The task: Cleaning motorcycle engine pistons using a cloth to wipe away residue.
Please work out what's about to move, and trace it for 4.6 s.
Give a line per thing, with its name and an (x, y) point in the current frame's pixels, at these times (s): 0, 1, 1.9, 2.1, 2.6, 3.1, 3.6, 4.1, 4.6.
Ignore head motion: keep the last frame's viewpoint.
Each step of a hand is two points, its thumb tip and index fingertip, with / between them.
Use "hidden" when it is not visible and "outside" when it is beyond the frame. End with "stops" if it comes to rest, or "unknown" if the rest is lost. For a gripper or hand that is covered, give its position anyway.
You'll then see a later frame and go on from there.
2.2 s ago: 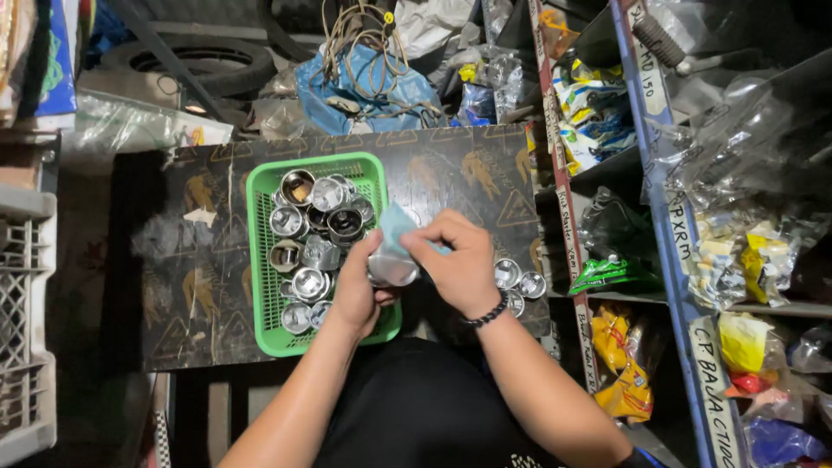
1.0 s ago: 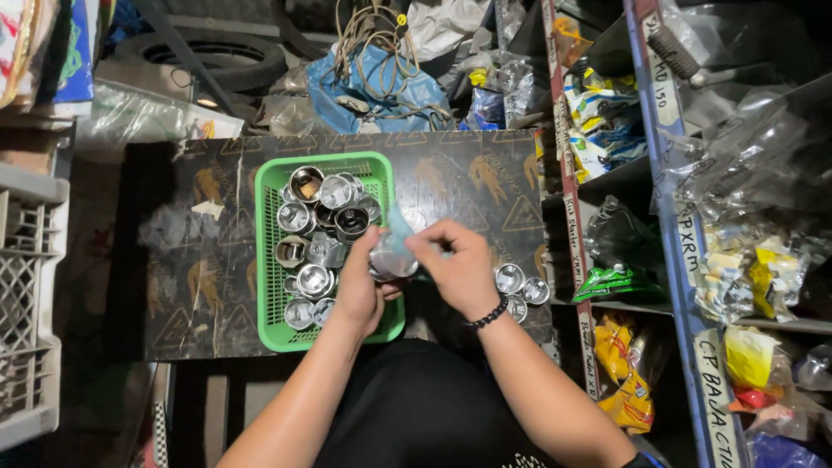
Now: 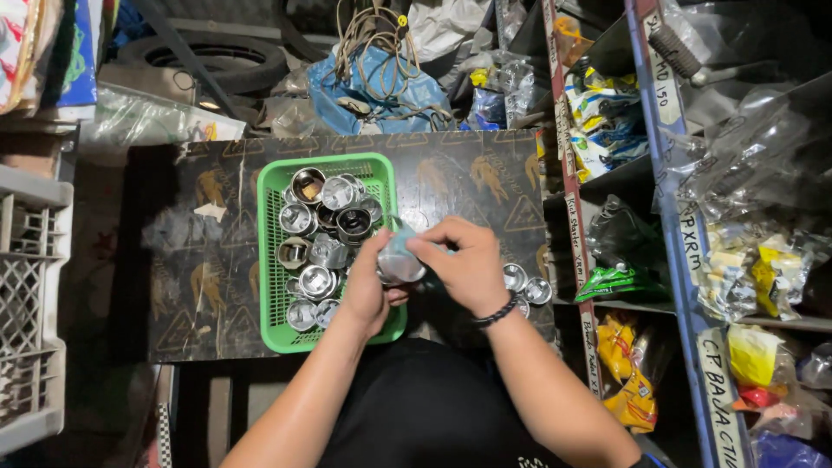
light blue cloth: (404, 242) (411, 240) (405, 241) (393, 245) (408, 241) (402, 246) (404, 230) (416, 264) (404, 250)
silver piston: (399, 264) (403, 262) (393, 264) (382, 266) (398, 263) (385, 258) (397, 259) stops
left hand: (383, 221)/(396, 255) (390, 227)/(406, 236) (379, 226)/(397, 242) (378, 219)/(393, 238) (382, 228)/(403, 237) (371, 225)/(394, 233) (380, 218)/(400, 237) (376, 225)/(399, 235) (377, 229)/(397, 243)
right hand: (414, 246)/(417, 245) (413, 243)/(417, 240) (411, 260)/(414, 261) (393, 273)/(399, 271) (413, 250)/(414, 247) (406, 272)/(409, 267) (409, 252)/(408, 253) (413, 243)/(416, 243) (409, 258)/(413, 259)

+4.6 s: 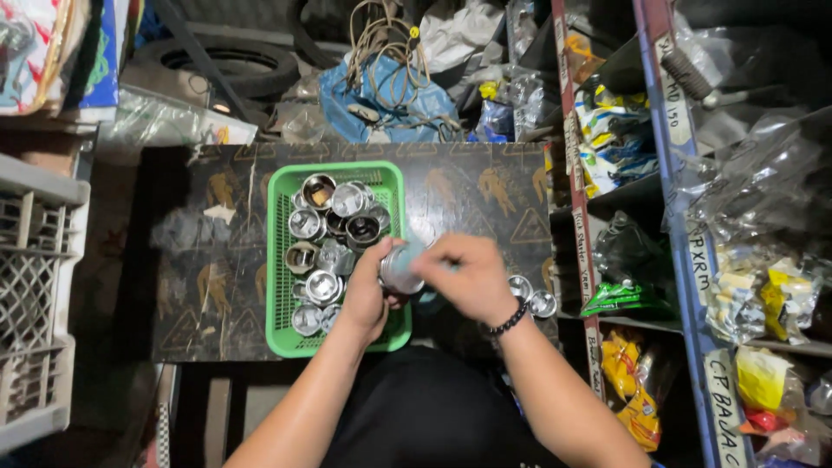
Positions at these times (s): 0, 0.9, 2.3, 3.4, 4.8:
light blue cloth: (413, 257) (398, 245) (450, 258) (429, 264) (436, 290)
silver piston: (400, 270) (402, 278) (419, 268) (409, 265) (415, 274)
left hand: (386, 235)/(405, 251) (390, 240)/(394, 267) (414, 241)/(430, 244) (402, 230)/(415, 239) (417, 233)/(424, 263)
right hand: (418, 266)/(423, 267) (410, 258)/(404, 263) (492, 223)/(478, 239) (422, 254)/(430, 228) (425, 260)/(431, 245)

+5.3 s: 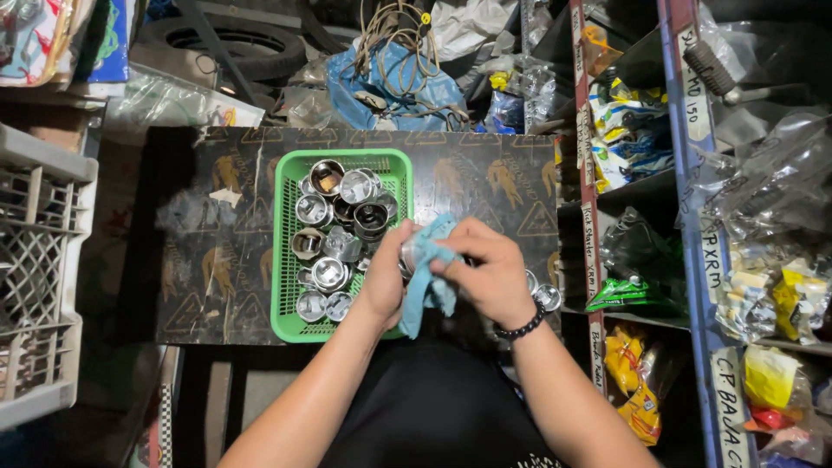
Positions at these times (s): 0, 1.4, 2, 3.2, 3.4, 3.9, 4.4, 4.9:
light blue cloth: (428, 270) (453, 274) (414, 266) (302, 219) (307, 217) (322, 211) (338, 206) (468, 227)
silver piston: (411, 255) (429, 234) (392, 232) (295, 210) (298, 208) (301, 207) (307, 195) (336, 190)
left hand: (406, 216)/(428, 235) (455, 270)/(423, 208) (408, 258)/(385, 211) (308, 221)/(276, 203) (309, 217)/(281, 200) (319, 225)/(284, 201) (332, 214)/(286, 186) (452, 230)/(460, 193)
right hand: (429, 267)/(431, 252) (461, 231)/(461, 252) (413, 226)/(421, 234) (300, 211)/(310, 195) (301, 209)/(315, 193) (317, 224)/(323, 192) (347, 207)/(343, 179) (467, 223)/(468, 201)

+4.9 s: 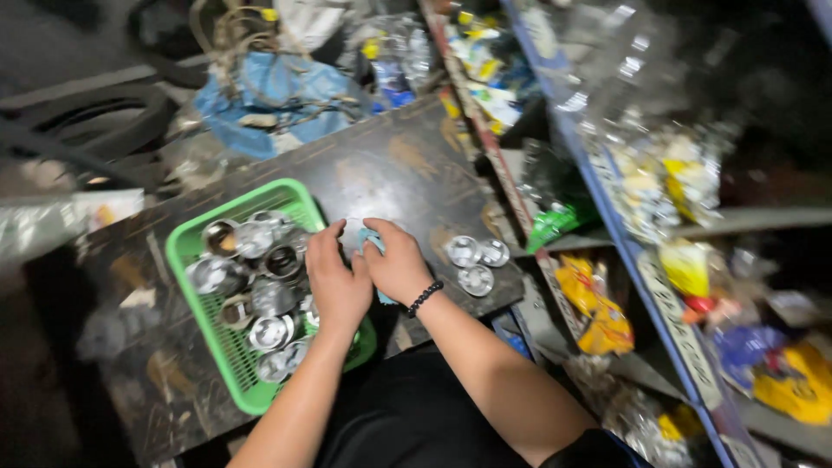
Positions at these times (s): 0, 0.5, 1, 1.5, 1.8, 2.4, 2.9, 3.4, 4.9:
light blue cloth: (373, 247) (470, 257) (485, 261) (476, 253) (473, 251) (467, 253) (432, 258) (336, 313) (348, 273)
silver piston: (463, 251) (463, 251) (469, 245) (455, 242) (449, 241) (439, 234) (395, 257) (320, 276) (326, 278)
left hand: (359, 257)/(346, 221) (457, 260)/(454, 226) (475, 269)/(461, 240) (466, 261)/(451, 228) (456, 262)/(448, 227) (450, 255)/(436, 226) (416, 283)/(370, 238) (339, 296)/(300, 274) (346, 295)/(304, 266)
right hand: (368, 245)/(364, 221) (469, 256)/(476, 234) (479, 263)/(494, 243) (469, 255)/(480, 237) (466, 254)/(474, 235) (460, 245)/(464, 225) (442, 224)/(443, 211) (335, 307)/(326, 269) (343, 269)/(334, 257)

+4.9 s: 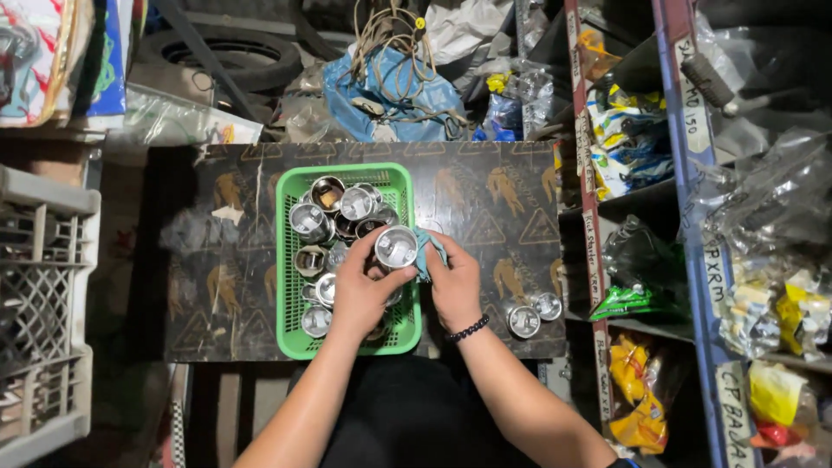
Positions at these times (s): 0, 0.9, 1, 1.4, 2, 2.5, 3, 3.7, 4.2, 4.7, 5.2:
light blue cloth: (428, 252) (394, 242) (390, 236) (385, 239) (372, 242) (388, 243) (398, 245) (376, 245) (379, 248) (378, 248) (380, 240)
silver piston: (395, 247) (364, 238) (361, 239) (355, 242) (345, 235) (354, 238) (350, 242) (352, 263) (352, 266) stops
left hand: (419, 272)/(389, 229) (388, 264)/(362, 216) (384, 269)/(359, 218) (374, 273)/(353, 219) (373, 258)/(345, 213) (380, 267)/(353, 217) (375, 276)/(343, 219) (368, 291)/(347, 237) (360, 292)/(350, 239) (366, 287)/(356, 241) (371, 294)/(363, 242)
right hand: (425, 247)/(420, 232) (393, 239)/(390, 225) (394, 237)/(386, 224) (387, 235)/(378, 228) (374, 241)/(366, 234) (391, 239)/(383, 232) (404, 228)/(395, 236) (391, 226)/(367, 239) (383, 235)/(368, 242) (373, 234)/(367, 244) (371, 236)/(369, 248)

